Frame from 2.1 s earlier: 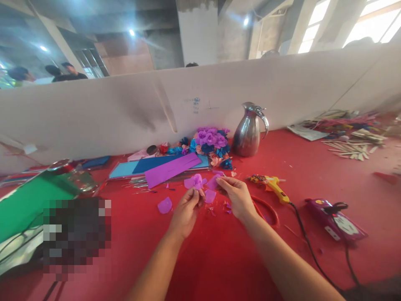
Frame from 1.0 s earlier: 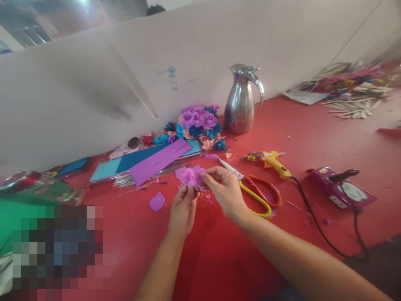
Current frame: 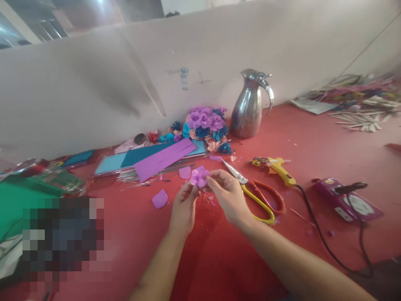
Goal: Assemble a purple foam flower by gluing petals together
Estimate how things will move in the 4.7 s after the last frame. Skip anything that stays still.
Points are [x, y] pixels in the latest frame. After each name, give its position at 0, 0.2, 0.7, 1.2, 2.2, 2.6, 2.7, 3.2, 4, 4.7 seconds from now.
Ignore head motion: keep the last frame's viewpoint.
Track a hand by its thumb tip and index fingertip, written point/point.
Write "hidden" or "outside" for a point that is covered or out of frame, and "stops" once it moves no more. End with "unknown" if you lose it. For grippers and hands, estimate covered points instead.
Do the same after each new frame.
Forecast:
purple foam flower: [199, 177] [196, 178] [195, 180] [194, 184] [200, 184] [199, 182] [200, 183] [192, 184] [199, 180] [197, 183]
left hand: [199, 185]/[200, 188] [199, 187]/[197, 184] [197, 189]/[196, 187] [198, 193]/[197, 186] [200, 192]/[201, 188] [200, 193]/[201, 189] [200, 193]/[202, 189] [192, 191]/[192, 185] [197, 190]/[199, 194] [198, 192]/[200, 188]
right hand: [206, 177]/[207, 180] [206, 180]/[206, 176] [197, 190]/[196, 187] [194, 193]/[193, 193] [194, 192]/[194, 193] [193, 194]/[194, 191] [194, 193]/[193, 191] [204, 188]/[200, 188] [195, 191]/[196, 189] [194, 193]/[195, 191]

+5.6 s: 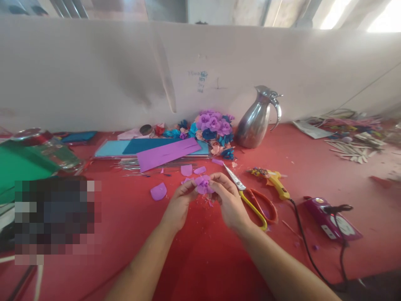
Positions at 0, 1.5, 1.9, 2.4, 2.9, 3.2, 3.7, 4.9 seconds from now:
purple foam flower: [203, 185] [185, 175] [187, 176] [192, 179] [191, 179] [191, 178] [191, 177] [186, 177]
scissors with yellow and red handles: [249, 196] [249, 197] [221, 219] [215, 221] [215, 219] [216, 219] [218, 221] [226, 222]
left hand: [203, 188]/[205, 182] [185, 181]/[186, 172] [187, 181]/[186, 178] [187, 181]/[190, 178] [189, 182]/[190, 179] [188, 182]/[190, 178] [188, 181]/[188, 179] [183, 179]/[184, 173]
right hand: [209, 182]/[210, 184] [242, 220]/[238, 194] [217, 223]/[211, 211] [208, 220]/[203, 218] [209, 216]/[205, 215] [209, 215]/[205, 214] [210, 217]/[207, 218] [215, 219]/[215, 218]

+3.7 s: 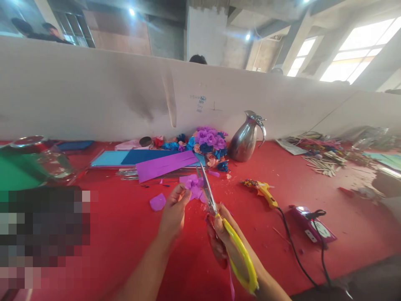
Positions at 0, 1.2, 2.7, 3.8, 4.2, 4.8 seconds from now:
purple foam flower: [194, 186] [190, 185] [183, 179] [182, 180] stops
scissors with yellow and red handles: [221, 224] [228, 225] [224, 192] [232, 197] stops
left hand: [192, 189]/[192, 188] [188, 187]/[188, 182] [185, 185]/[184, 183] [188, 188]/[185, 192] [195, 194]/[191, 190] [195, 194]/[191, 193]
right hand: [215, 218]/[211, 222] [221, 220]/[218, 223] [221, 195]/[218, 196] [201, 195]/[199, 193] [202, 193]/[199, 193] [198, 194]/[199, 189]

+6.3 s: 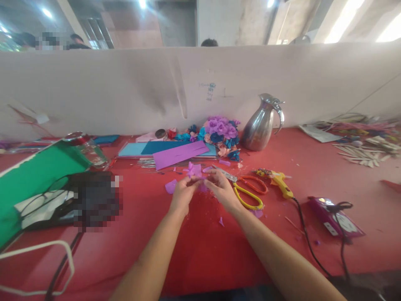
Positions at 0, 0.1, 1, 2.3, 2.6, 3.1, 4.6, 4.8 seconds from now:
purple foam flower: [192, 170] [189, 169] [195, 175] [197, 182] [199, 182] stops
purple foam petal: [202, 179] [201, 181] [203, 191] [199, 198] stops
yellow hot glue gun: [278, 180] [278, 180] [275, 177] [226, 199] [226, 199] [228, 197] [234, 195] [246, 191]
left hand: [205, 181]/[201, 180] [202, 179]/[198, 179] [204, 188]/[199, 186] [199, 196]/[198, 194] stops
right hand: [205, 182]/[204, 174] [202, 186]/[204, 178] [275, 183]/[280, 183] [224, 209]/[225, 209] [224, 209]/[226, 210] [226, 207]/[228, 207] [230, 204]/[231, 202] unknown

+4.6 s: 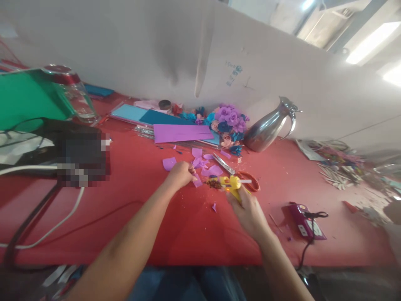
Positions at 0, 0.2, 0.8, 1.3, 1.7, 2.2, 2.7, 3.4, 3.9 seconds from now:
purple foam flower: [198, 164] [200, 163] [211, 166] [211, 159] [202, 150] [203, 153] [210, 157] stops
purple foam petal: [197, 181] [199, 181] [210, 178] [214, 174] [215, 169] [219, 162] [223, 158] stops
yellow hot glue gun: [231, 186] [241, 184] [266, 180] stops
left hand: [194, 180]/[195, 177] [195, 179]/[195, 177] [208, 173]/[209, 163] [211, 170]/[208, 162] [201, 155]/[201, 160] [204, 159]/[202, 156] [212, 166]/[207, 164] [215, 167]/[209, 166] [214, 168]/[211, 165]

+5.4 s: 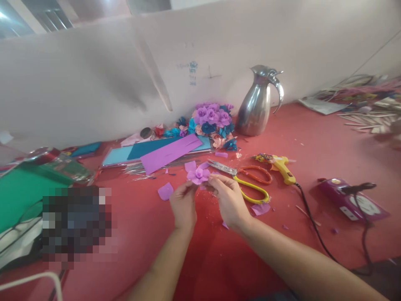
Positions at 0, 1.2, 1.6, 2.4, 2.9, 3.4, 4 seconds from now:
right hand: [208, 178]/[203, 178] [198, 185]/[199, 189] [201, 183]/[200, 188] [200, 181]/[202, 183] [198, 182]/[197, 185] [200, 185]/[196, 184] [201, 185]/[197, 184]

